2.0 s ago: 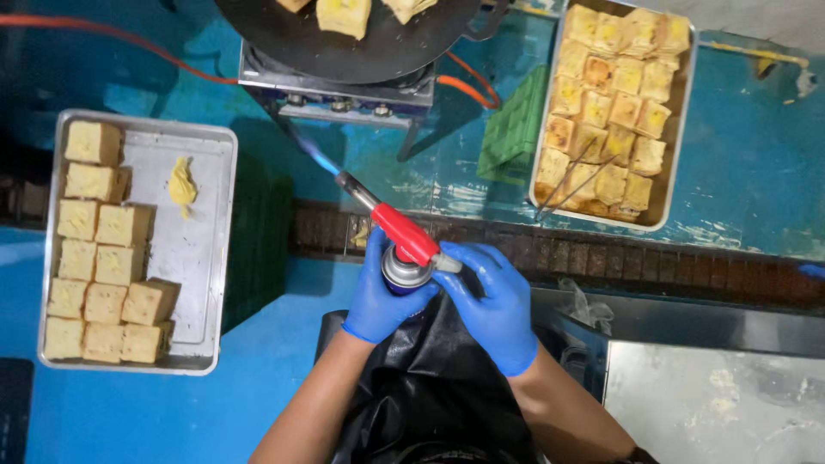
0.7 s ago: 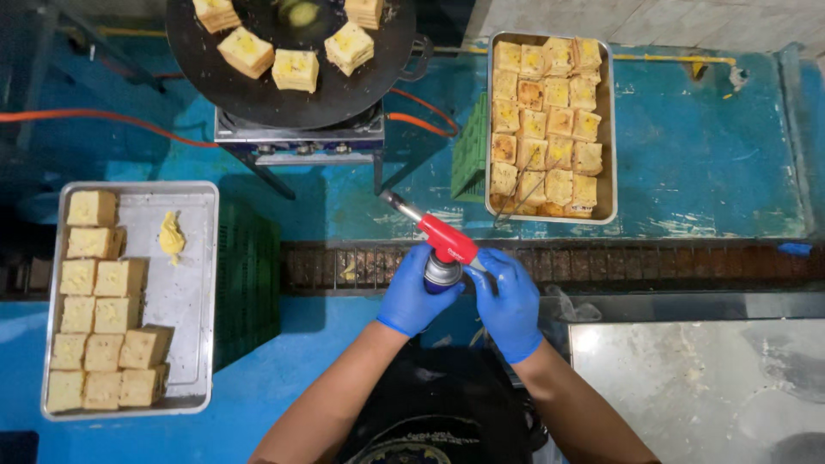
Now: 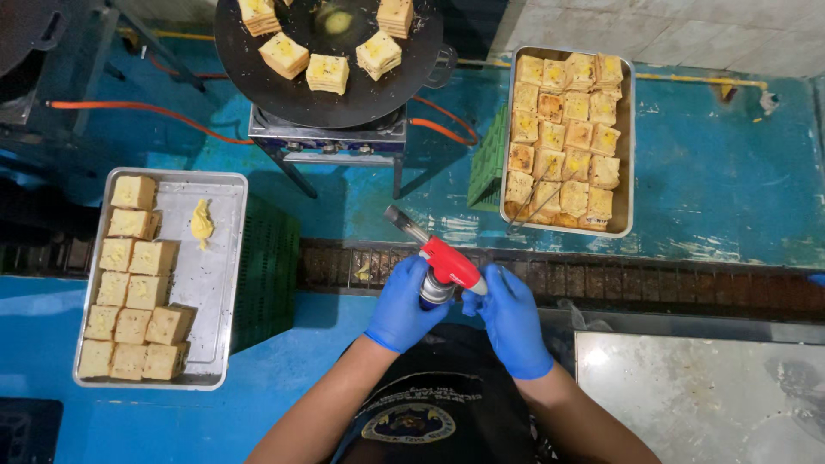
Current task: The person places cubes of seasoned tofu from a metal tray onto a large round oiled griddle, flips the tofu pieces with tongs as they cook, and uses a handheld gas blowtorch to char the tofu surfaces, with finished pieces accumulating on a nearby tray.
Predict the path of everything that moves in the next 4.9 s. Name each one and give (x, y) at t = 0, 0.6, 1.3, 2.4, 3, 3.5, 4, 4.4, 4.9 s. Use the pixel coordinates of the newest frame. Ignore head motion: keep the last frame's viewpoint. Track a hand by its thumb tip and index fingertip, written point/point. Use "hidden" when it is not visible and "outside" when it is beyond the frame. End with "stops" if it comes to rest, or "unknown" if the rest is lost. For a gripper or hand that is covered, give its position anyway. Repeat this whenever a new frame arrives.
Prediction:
red blowtorch on blue gas canister: (440, 281) (446, 291) (423, 260) (375, 163) (355, 171) (336, 163) (339, 151) (338, 157) (301, 151)
gray plastic torch valve knob: (480, 287) hidden hidden (417, 186) (420, 194) (383, 159) (409, 175) (427, 211) (395, 171)
left hand: (449, 303)/(435, 259) (452, 318)/(443, 276) (419, 285)/(418, 244) (381, 195)/(375, 123) (349, 218)/(380, 126) (333, 213)/(372, 117) (347, 201)/(355, 83) (350, 213)/(347, 80) (292, 202)/(326, 77)
right hand: (490, 272)/(473, 276) (475, 283)/(475, 293) (455, 251)/(443, 266) (409, 189)/(415, 182) (417, 214)/(432, 173) (369, 187)/(397, 138) (400, 197)/(426, 159) (410, 218)/(441, 196) (394, 196)/(406, 147)

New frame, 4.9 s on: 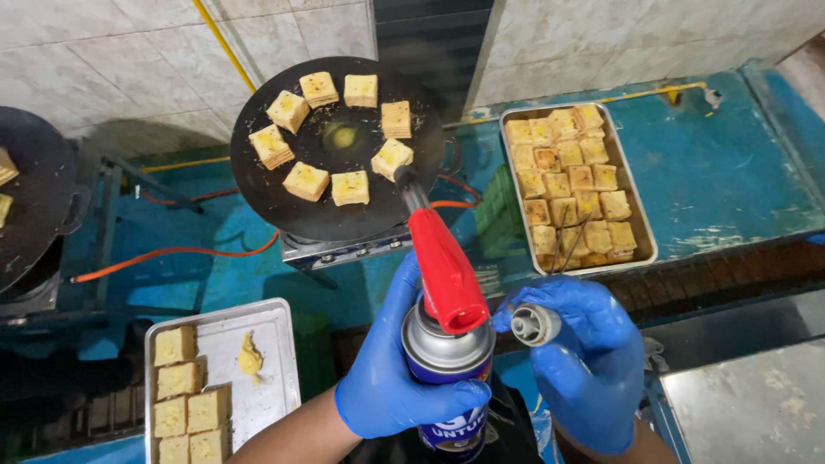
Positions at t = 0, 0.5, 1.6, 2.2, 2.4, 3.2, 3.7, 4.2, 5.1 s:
red blowtorch on blue gas canister: (449, 333) (435, 368) (425, 309) (421, 299) (425, 296) (421, 292) (422, 290) (424, 298) (407, 305)
gray plastic torch valve knob: (535, 325) (501, 397) (501, 310) (493, 283) (503, 284) (488, 299) (498, 300) (484, 312) (483, 326)
left hand: (472, 396)/(436, 248) (450, 443)/(432, 262) (451, 367)/(406, 234) (454, 349)/(395, 221) (459, 345)/(389, 219) (462, 328)/(384, 217) (461, 314)/(399, 230) (450, 329)/(393, 239) (440, 330)/(400, 253)
right hand: (541, 349)/(540, 301) (488, 391)/(525, 367) (494, 336)/(510, 290) (490, 301)/(506, 260) (502, 303)/(516, 261) (477, 305)/(479, 313) (486, 302)/(509, 280) (468, 317)/(477, 292) (464, 337)/(473, 293)

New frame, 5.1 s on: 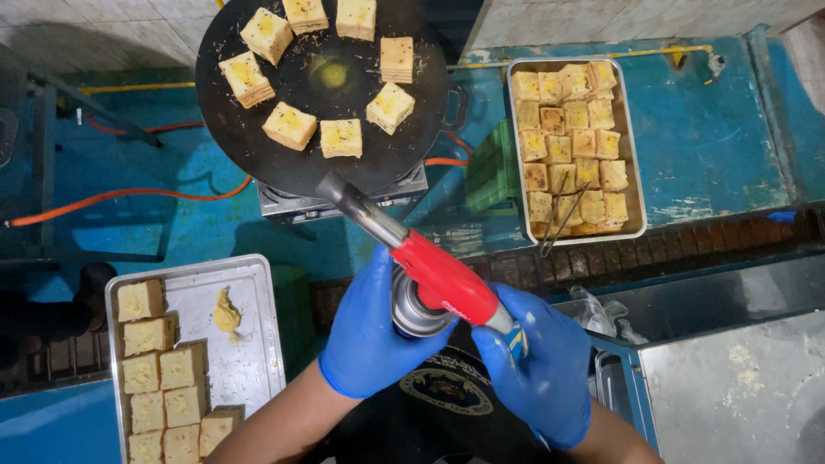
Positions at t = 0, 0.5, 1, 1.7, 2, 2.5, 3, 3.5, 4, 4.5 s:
red blowtorch on blue gas canister: (423, 296) (423, 290) (430, 290) (483, 261) (499, 259) (511, 241) (491, 204) (478, 188) (505, 207) (512, 216)
gray plastic torch valve knob: (504, 322) (498, 308) (500, 311) (528, 269) (528, 256) (544, 233) (526, 196) hidden hidden hidden
left hand: (456, 323)/(418, 238) (445, 311)/(407, 232) (446, 315)/(414, 234) (491, 291)/(465, 215) (516, 285)/(478, 221) (532, 268)/(484, 214) (506, 229)/(459, 170) (481, 206)/(452, 141) (508, 226)/(490, 155) (517, 241)/(503, 179)
right hand: (481, 331)/(496, 286) (484, 324)/(479, 289) (486, 326)/(478, 296) (532, 271)/(512, 252) (531, 255)/(515, 260) (546, 236)/(533, 223) (518, 203)/(523, 170) (501, 187)/(513, 186) (529, 216)/(525, 221) (530, 224)/(546, 225)

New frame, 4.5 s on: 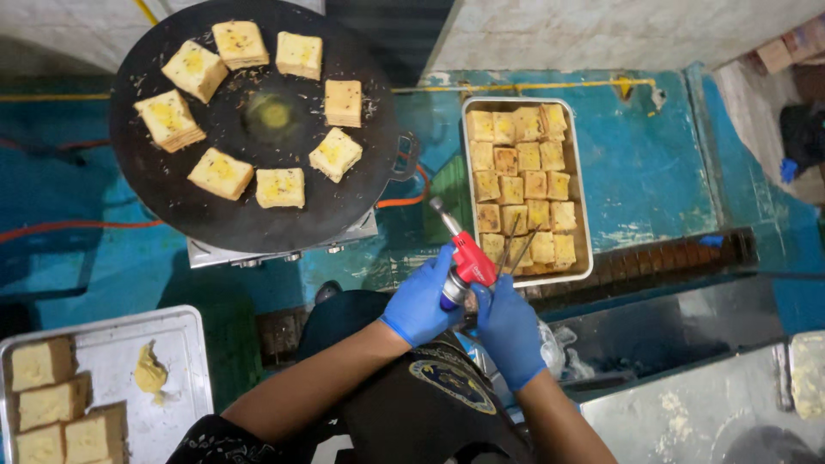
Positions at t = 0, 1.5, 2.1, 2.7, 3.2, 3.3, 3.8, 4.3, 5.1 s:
red blowtorch on blue gas canister: (459, 280) (457, 267) (454, 269) (422, 262) (401, 233) (395, 229) (371, 217) (365, 223) (365, 222)
gray plastic torch valve knob: hidden hidden hidden (456, 253) (424, 204) (418, 201) (379, 184) (372, 191) (372, 189)
left hand: (463, 308)/(450, 243) (468, 298)/(438, 235) (467, 300)/(431, 231) (443, 289)/(392, 228) (423, 247)/(352, 206) (415, 248)/(350, 207) (278, 292)/(271, 295) (268, 321)/(264, 328) (266, 315)/(262, 321)
right hand: (477, 288)/(493, 287) (473, 269)/(482, 242) (475, 271)/(485, 236) (456, 271)/(468, 235) (400, 286)/(404, 247) (397, 281)/(401, 240) (374, 264)/(381, 216) (369, 272)/(379, 223) (365, 270)/(383, 217)

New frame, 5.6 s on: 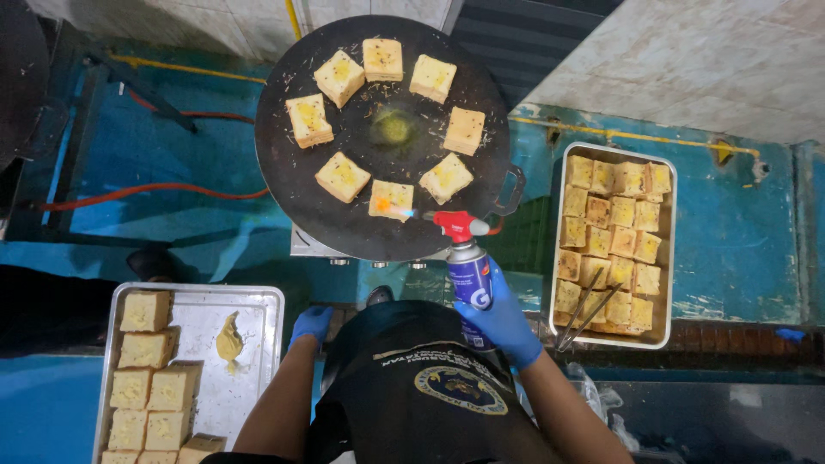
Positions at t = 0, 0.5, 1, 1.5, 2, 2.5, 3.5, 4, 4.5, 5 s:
red blowtorch on blue gas canister: (465, 256) (469, 249) (477, 244) (476, 257) (477, 257) (482, 244) (528, 200) (519, 209) (521, 225) (531, 216)
gray plastic torch valve knob: (480, 227) (483, 218) (493, 215) (491, 230) (492, 229) (496, 216) (539, 171) (526, 181) (525, 196) (537, 189)
left hand: (336, 301)/(329, 302) (337, 306)/(328, 311) (334, 308)/(330, 308) (335, 304)/(330, 306) (334, 301)/(328, 304) (332, 304)/(326, 308) (357, 335)/(353, 338) (363, 321)/(357, 324) stops
right hand: (458, 304)/(481, 256) (459, 296)/(484, 250) (465, 291)/(492, 245) (466, 306)/(493, 258) (467, 305)/(492, 258) (476, 294)/(493, 247) (524, 247)/(535, 205) (518, 256)/(531, 206) (527, 269)/(535, 217) (533, 263)/(542, 212)

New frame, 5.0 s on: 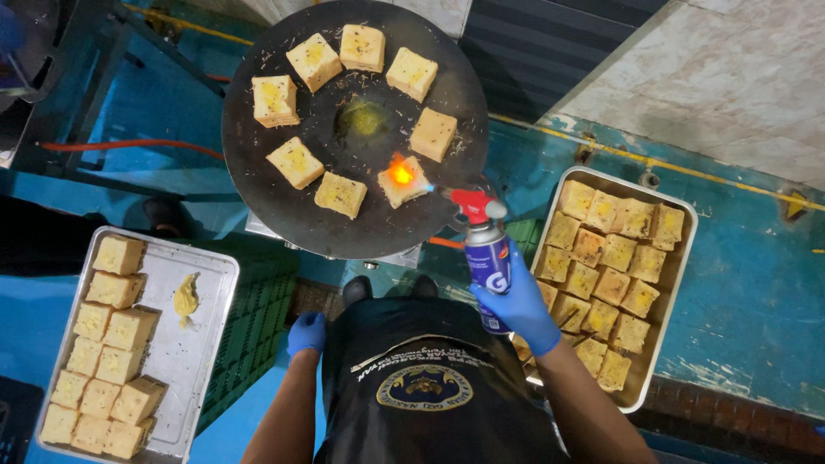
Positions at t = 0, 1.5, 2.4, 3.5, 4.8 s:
red blowtorch on blue gas canister: (485, 238) (489, 252) (494, 156) (501, 174) (516, 172)
gray plastic torch valve knob: (496, 210) (500, 225) (502, 119) (510, 138) (528, 137)
left hand: (323, 309)/(318, 310) (321, 303)/(317, 303) (309, 323)/(306, 326) (315, 319)/(310, 321) (320, 309)/(314, 309)
right hand: (474, 289)/(501, 236) (481, 299)/(507, 248) (487, 205)/(513, 153) (497, 224)/(519, 170) (508, 223)/(529, 174)

